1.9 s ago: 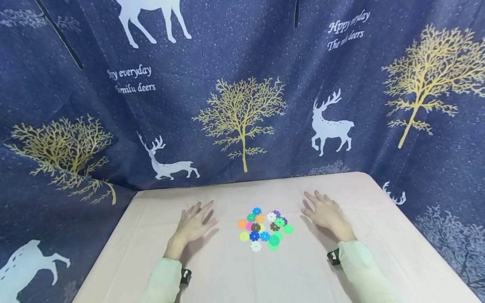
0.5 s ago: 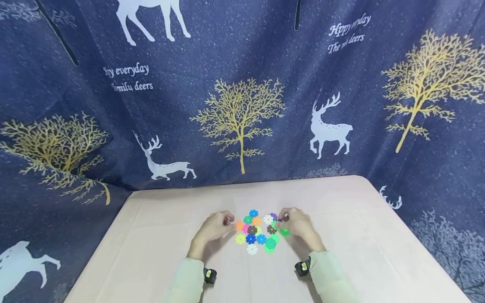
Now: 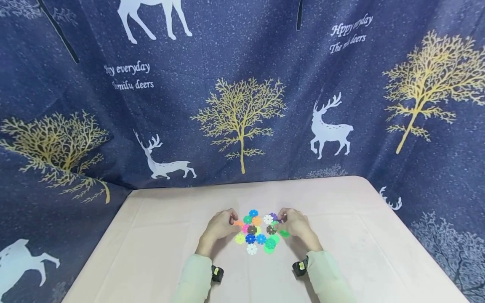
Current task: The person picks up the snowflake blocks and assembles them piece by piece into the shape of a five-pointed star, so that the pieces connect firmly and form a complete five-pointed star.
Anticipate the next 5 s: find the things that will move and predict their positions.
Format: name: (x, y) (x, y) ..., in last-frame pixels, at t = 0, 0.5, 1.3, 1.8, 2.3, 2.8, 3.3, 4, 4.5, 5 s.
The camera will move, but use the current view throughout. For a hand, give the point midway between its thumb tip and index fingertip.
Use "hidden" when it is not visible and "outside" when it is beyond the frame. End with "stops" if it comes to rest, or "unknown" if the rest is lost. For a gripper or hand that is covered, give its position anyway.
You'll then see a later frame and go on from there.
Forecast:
orange snowflake block: (239, 223) (239, 223) (239, 221) (244, 224) (247, 224) (250, 220) (253, 217) stops
green snowflake block: (275, 224) (278, 222) (279, 223) (279, 223) (270, 216) (263, 213) (259, 211) (260, 210) (260, 208) (258, 206)
left hand: (237, 226) (237, 227) (238, 228) (240, 227) (245, 228) (248, 222) (251, 219) (252, 218) (253, 214) (252, 213)
right hand: (276, 225) (278, 225) (281, 223) (278, 219) (271, 215) (264, 213) (260, 211) (262, 209) (263, 208) (259, 207)

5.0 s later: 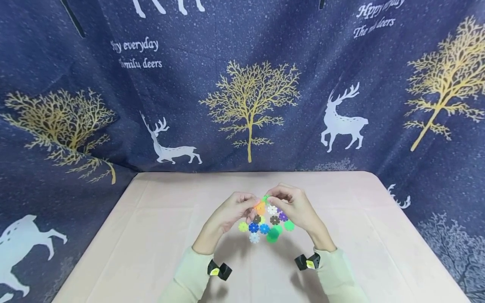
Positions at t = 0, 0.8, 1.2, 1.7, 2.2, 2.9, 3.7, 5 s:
purple snowflake block: (283, 216) (283, 216) (283, 216) (283, 216) (284, 216) (283, 215) (284, 211) (279, 203)
right hand: (267, 200) (271, 197) (272, 201) (278, 205) (283, 213) (284, 218) (284, 214) (279, 205)

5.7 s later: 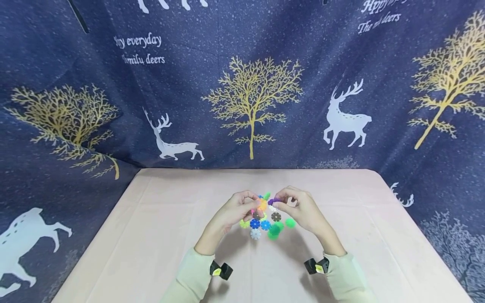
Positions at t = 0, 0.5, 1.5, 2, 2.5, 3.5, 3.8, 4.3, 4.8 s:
orange snowflake block: (263, 204) (264, 204) (266, 202) (263, 197) (274, 183) (288, 182) (286, 185) stops
green snowflake block: (268, 196) (268, 196) (271, 194) (269, 190) (281, 180) (295, 181) (294, 183) (291, 185) (293, 187)
purple snowflake block: (273, 202) (273, 201) (274, 199) (273, 194) (283, 184) (294, 184) (293, 187) (291, 189) (290, 190)
left hand: (259, 204) (262, 204) (264, 202) (258, 200) (250, 202) (245, 219) (245, 223) stops
right hand: (273, 204) (272, 206) (272, 203) (271, 198) (282, 186) (296, 185) (295, 188) (293, 191) (294, 196)

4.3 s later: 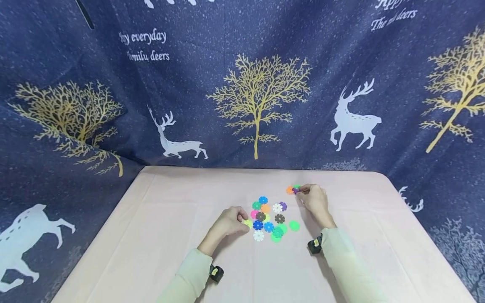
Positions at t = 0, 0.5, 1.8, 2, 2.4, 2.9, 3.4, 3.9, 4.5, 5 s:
yellow snowflake block: (248, 223) (247, 223) (249, 216) (250, 215) (252, 213) (254, 214) (256, 211) (256, 211) stops
white snowflake block: (277, 208) (277, 208) (276, 209) (277, 209) (277, 207) (272, 204) (267, 206) stops
left hand: (247, 226) (245, 226) (251, 222) (252, 222) (253, 219) (252, 216) (253, 213) (255, 212) (256, 210) (259, 209)
right hand: (298, 192) (298, 197) (277, 210) (277, 211) (276, 208) (271, 204) (267, 206) stops

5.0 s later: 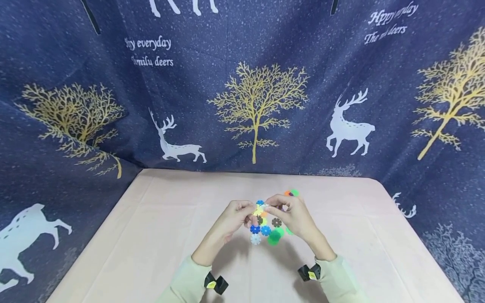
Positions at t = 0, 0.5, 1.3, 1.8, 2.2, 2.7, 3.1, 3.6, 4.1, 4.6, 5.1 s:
white snowflake block: (264, 206) (264, 203) (259, 203) (259, 202) (258, 201) (257, 200) (257, 199) (258, 199) (260, 200) (263, 201) (265, 202)
brown snowflake block: (277, 222) (277, 222) (277, 222) (276, 221) (276, 221) (277, 219) (277, 213) (270, 209) stops
right hand: (264, 209) (270, 207) (274, 214) (275, 222) (277, 224) (276, 223) (277, 218) (272, 213) (269, 210) stops

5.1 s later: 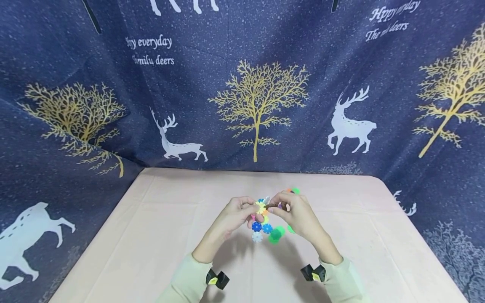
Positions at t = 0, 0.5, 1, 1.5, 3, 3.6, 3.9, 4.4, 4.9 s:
yellow snowflake block: (261, 207) (264, 211) (264, 211) (265, 207) (285, 197) (290, 203) stops
white snowflake block: (267, 200) (268, 203) (269, 203) (269, 200) hidden hidden (298, 201) stops
brown snowflake block: (269, 206) (270, 208) (271, 208) (272, 205) (292, 198) (296, 203) stops
left hand: (259, 210) (261, 212) (263, 212) (262, 209) (254, 210) (253, 213) (252, 216) stops
right hand: (268, 210) (268, 213) (269, 212) (270, 209) (291, 201) (296, 208) (296, 209) (296, 208) (293, 204)

